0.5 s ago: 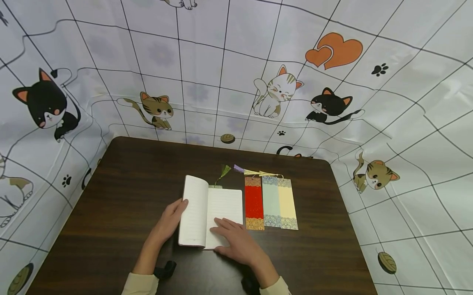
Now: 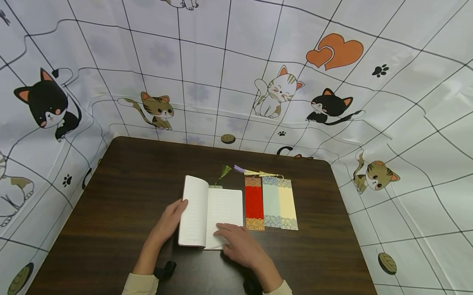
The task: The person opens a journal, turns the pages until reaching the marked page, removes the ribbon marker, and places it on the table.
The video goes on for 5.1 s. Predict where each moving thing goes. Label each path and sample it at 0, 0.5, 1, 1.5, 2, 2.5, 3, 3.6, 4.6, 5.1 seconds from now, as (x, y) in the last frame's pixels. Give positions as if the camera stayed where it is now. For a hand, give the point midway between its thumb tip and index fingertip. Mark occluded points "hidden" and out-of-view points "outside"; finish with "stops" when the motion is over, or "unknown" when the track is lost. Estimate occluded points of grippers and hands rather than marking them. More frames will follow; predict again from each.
right hand: (217, 238) (227, 221) (209, 217) (195, 227) (192, 231) (200, 224) (207, 230) (214, 235) (224, 232) (228, 212)

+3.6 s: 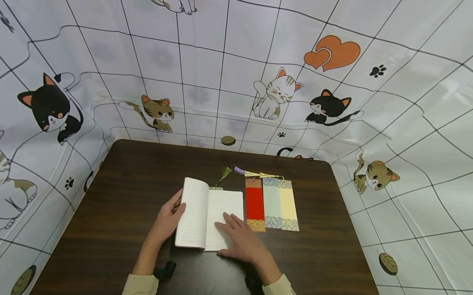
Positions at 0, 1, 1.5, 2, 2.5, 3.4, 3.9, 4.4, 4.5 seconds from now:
left hand: (183, 194) (185, 193) (189, 204) (189, 206) stops
right hand: (214, 236) (225, 233) (228, 213) (204, 218) (197, 223) (212, 237) (215, 239) (220, 243) (222, 235)

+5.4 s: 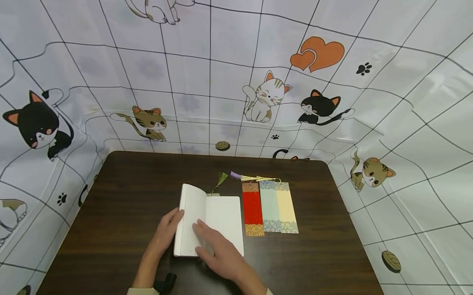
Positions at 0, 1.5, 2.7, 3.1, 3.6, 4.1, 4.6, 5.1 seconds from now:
right hand: (193, 235) (213, 247) (222, 222) (193, 236) (195, 234) (207, 238) (207, 245) (209, 248)

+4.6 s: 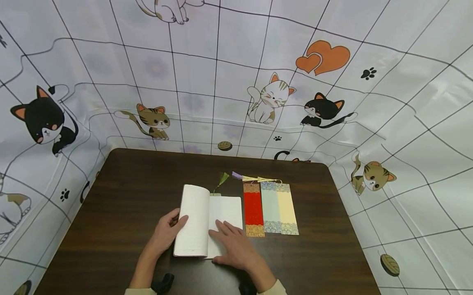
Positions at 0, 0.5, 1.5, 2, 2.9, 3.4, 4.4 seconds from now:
dark blue bookmark with green tassel: (215, 194) (215, 194) (215, 194) (215, 194) (212, 219) (212, 219) (244, 203)
left hand: (187, 214) (186, 216) (179, 203) (185, 207) (178, 217) (177, 216) (183, 208)
right hand: (208, 244) (210, 247) (221, 239) (220, 218) (209, 226) (215, 223) (247, 209)

